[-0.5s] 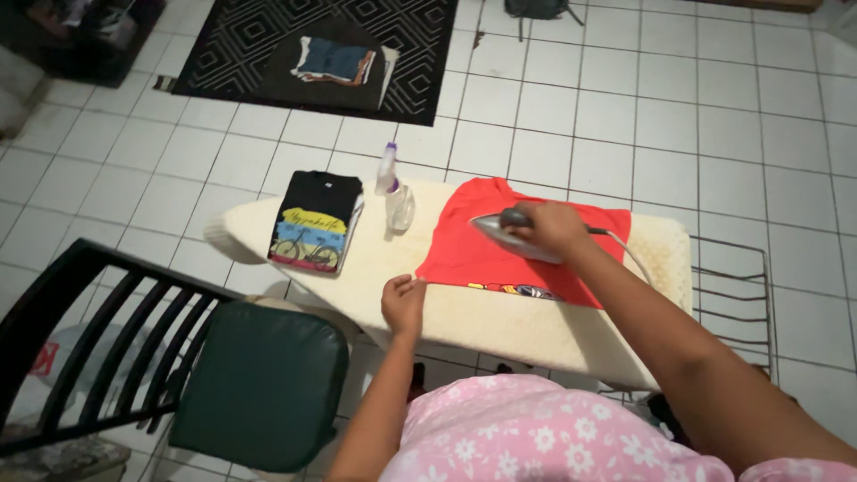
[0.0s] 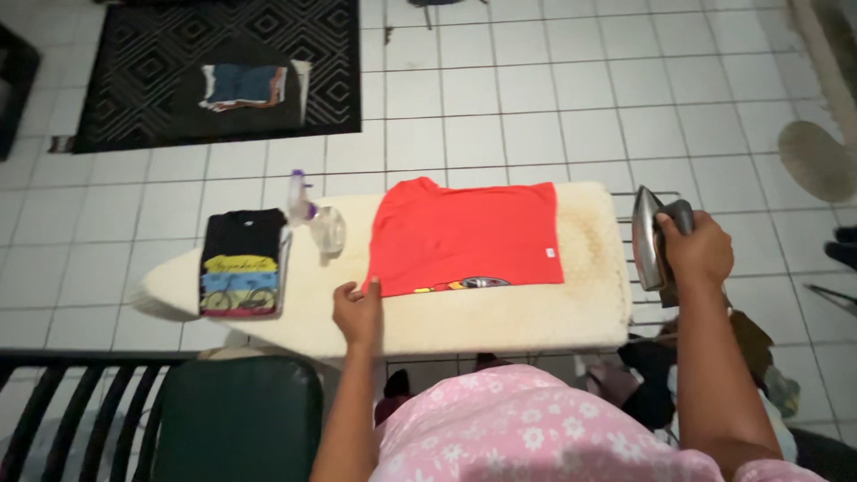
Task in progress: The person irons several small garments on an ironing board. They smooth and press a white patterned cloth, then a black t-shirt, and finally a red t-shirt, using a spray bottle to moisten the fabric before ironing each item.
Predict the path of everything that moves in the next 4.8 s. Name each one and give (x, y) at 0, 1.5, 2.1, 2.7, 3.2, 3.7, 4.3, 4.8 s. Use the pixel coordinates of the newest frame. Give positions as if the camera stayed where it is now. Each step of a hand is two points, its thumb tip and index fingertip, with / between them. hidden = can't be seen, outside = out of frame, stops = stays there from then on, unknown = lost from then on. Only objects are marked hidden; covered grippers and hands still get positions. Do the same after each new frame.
red t-shirt: (465, 237) (464, 237) (473, 272) (477, 274) (477, 268) (473, 284) (460, 288) (470, 286)
left hand: (373, 281)/(353, 287) (384, 281)/(376, 280) (393, 325)/(376, 314) (413, 227)/(392, 220) (412, 210)/(397, 203) (400, 279)/(410, 267) (375, 258)/(384, 249) (378, 257)/(379, 252)
right hand: (657, 218)/(685, 220) (553, 266)/(572, 252) (565, 306)/(582, 311) (554, 214)/(568, 225) (553, 203)/(567, 203) (569, 253)/(569, 245) (531, 249)/(528, 244) (483, 262)/(482, 248)

